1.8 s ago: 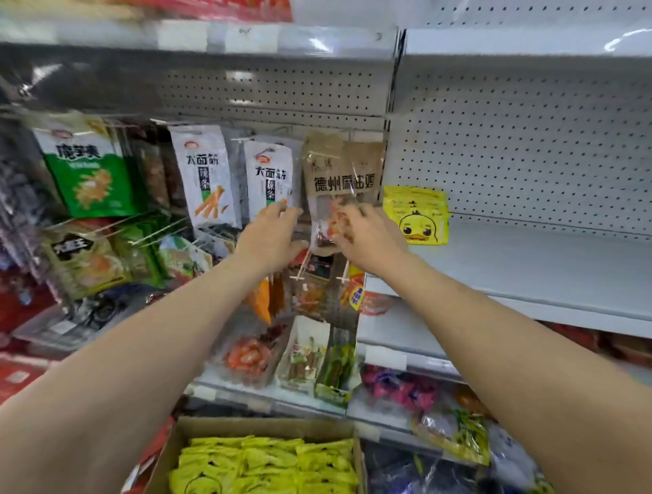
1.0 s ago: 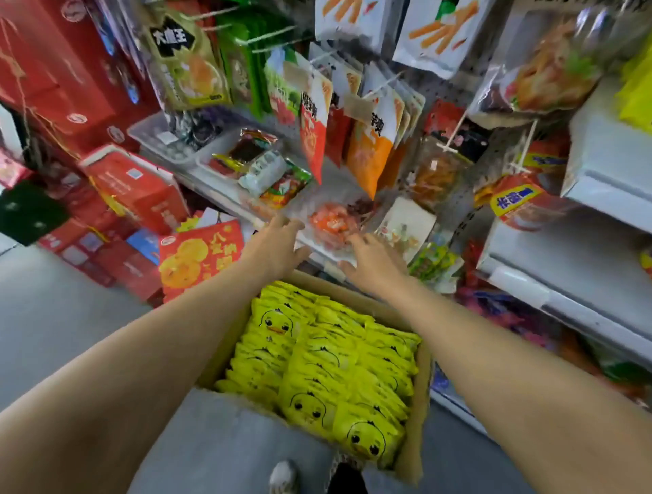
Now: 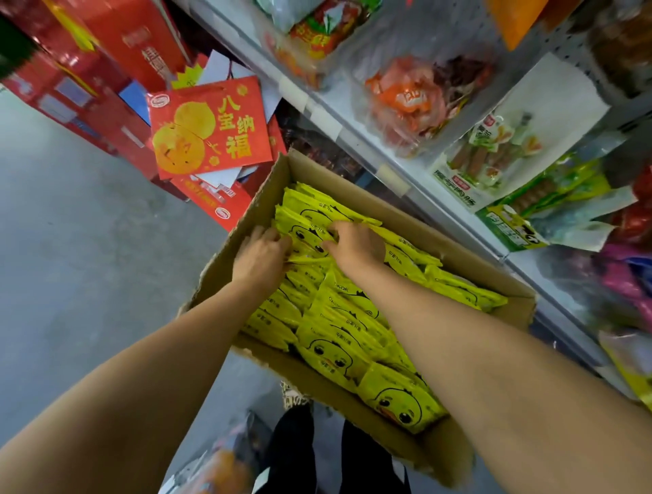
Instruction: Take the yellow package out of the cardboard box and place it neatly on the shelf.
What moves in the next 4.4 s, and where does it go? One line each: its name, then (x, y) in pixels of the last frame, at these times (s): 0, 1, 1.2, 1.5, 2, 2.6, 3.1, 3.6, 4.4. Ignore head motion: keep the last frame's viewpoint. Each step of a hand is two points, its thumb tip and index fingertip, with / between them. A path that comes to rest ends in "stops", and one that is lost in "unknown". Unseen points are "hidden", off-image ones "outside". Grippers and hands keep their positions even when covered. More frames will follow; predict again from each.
left hand: (289, 264)/(286, 251) (537, 254)/(530, 196) unknown
right hand: (326, 239)/(335, 234) outside unknown

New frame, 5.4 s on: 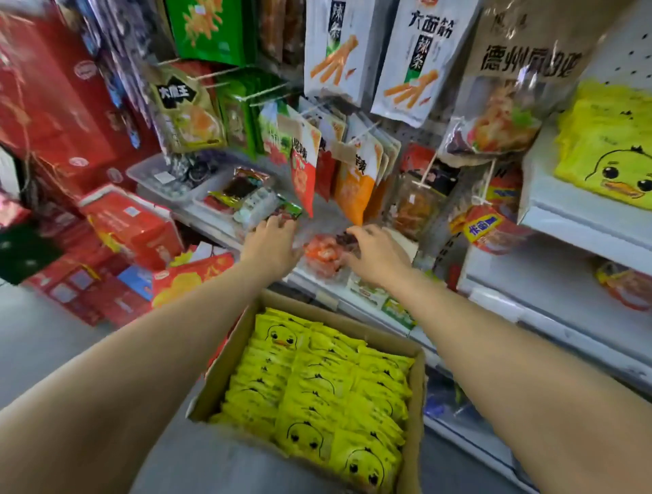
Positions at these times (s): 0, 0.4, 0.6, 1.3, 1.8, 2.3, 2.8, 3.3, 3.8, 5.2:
yellow duck wipes packet: hidden hidden hidden hidden hidden (326, 382) (419, 353) (620, 298) (629, 203) (596, 188)
yellow duck wipes packet: hidden hidden hidden (323, 380) (349, 387) (393, 352) (523, 293) outside outside outside
left hand: (302, 251)/(292, 229) (283, 345)/(274, 328) (295, 376)/(288, 369) (307, 397)/(295, 388) (315, 411)/(303, 409) (325, 354)/(307, 370) (460, 342)/(426, 345) outside/(628, 293) outside (623, 181)/(628, 145)
right hand: (345, 251)/(348, 231) (324, 353)/(330, 341) (318, 386)/(323, 383) (335, 365)/(337, 367) (343, 379)/(350, 374) (385, 342)/(395, 342) (521, 286)/(529, 285) outside outside outside

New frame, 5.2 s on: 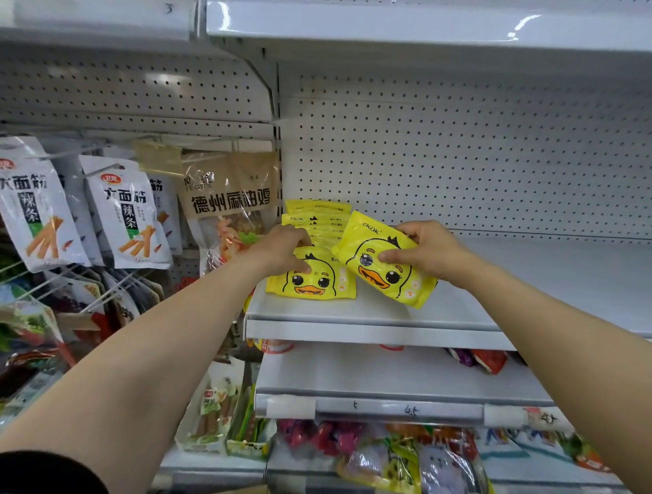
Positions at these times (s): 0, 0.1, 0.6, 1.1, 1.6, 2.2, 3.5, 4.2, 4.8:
yellow duck wipes packet: (385, 260) (389, 264) (459, 273) (462, 239) (408, 220) (382, 227) (394, 223) stops
left hand: (312, 270)/(309, 243) (312, 271)/(308, 242) (337, 268)/(322, 232) (425, 232)/(420, 193) (392, 214)/(388, 201) (372, 216)/(364, 206) (376, 212)/(368, 192) (232, 318)/(204, 278) (1, 472)/outside
right hand: (378, 258)/(383, 248) (380, 263)/(386, 252) (453, 273)/(457, 261) (454, 240)/(457, 225) (402, 220)/(408, 209) (387, 222)/(393, 212) (402, 211)/(403, 189) (285, 298)/(283, 267) (52, 456)/(66, 416)

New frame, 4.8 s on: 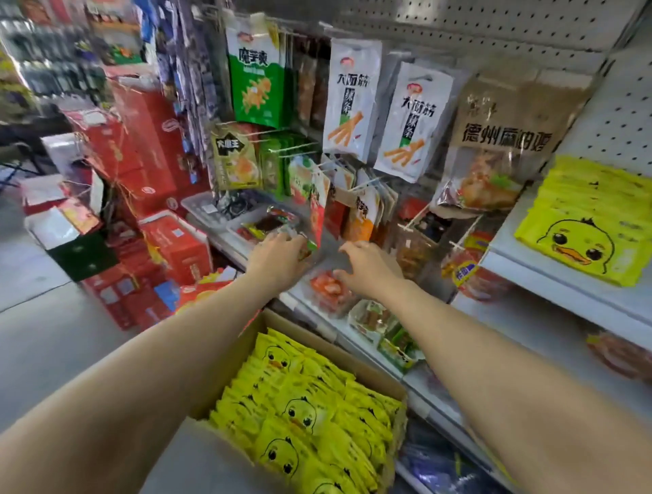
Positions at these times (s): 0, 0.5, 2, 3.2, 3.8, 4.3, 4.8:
yellow duck wipes packet: hidden hidden hidden (576, 432) outside outside outside
yellow duck wipes packet: hidden hidden (346, 412) outside outside outside outside
left hand: (310, 261)/(301, 244) (276, 364)/(273, 352) (306, 400)/(301, 394) (616, 469)/(547, 388) outside outside outside
right hand: (332, 269)/(339, 251) (306, 373)/(317, 364) (346, 405)/(352, 402) outside outside outside outside

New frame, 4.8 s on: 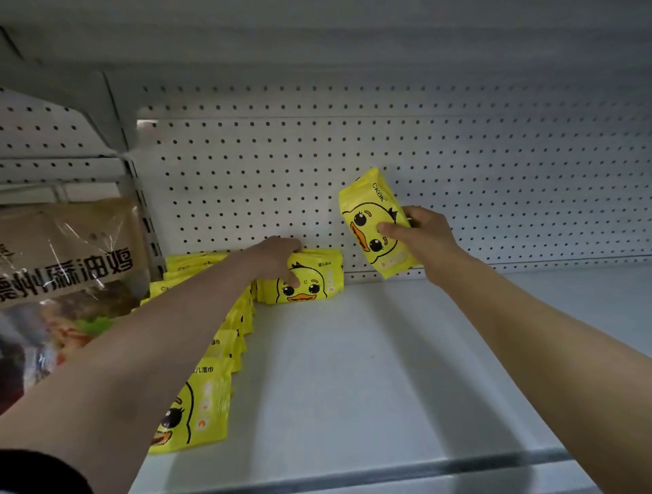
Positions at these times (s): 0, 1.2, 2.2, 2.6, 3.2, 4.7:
yellow duck wipes packet: (377, 224) (300, 292) (297, 286) stops
left hand: (300, 286)/(300, 253) (284, 287)/(278, 264) (212, 355)/(180, 302) unknown
right hand: (378, 227)/(384, 216) (297, 295)/(298, 268) (275, 315)/(267, 266) outside unknown

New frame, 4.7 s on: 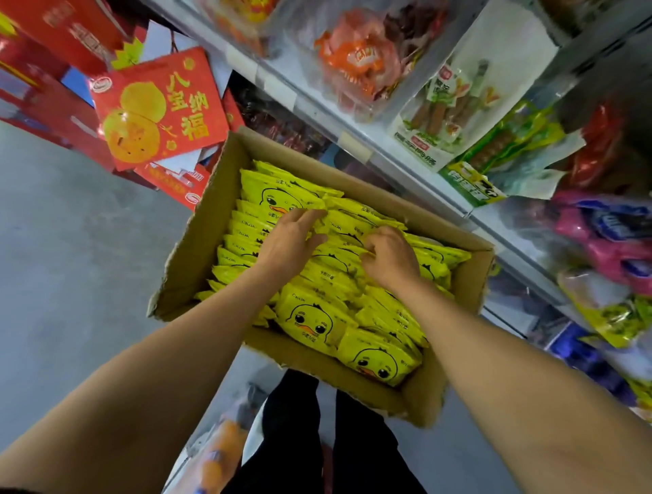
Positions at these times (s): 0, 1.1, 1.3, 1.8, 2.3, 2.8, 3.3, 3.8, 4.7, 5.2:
yellow duck wipes packet: hidden hidden hidden (353, 258) (479, 261) hidden hidden hidden hidden hidden
yellow duck wipes packet: hidden (409, 289) (421, 290) (438, 296) (578, 305) hidden hidden hidden hidden hidden
left hand: (325, 237)/(324, 213) (345, 258)/(341, 233) (343, 248)/(322, 240) (351, 239)/(325, 226) (514, 300)/(486, 254) unknown
right hand: (364, 257)/(365, 256) (414, 297)/(412, 284) (420, 298)/(417, 285) (431, 306)/(430, 287) (581, 343)/(552, 281) unknown

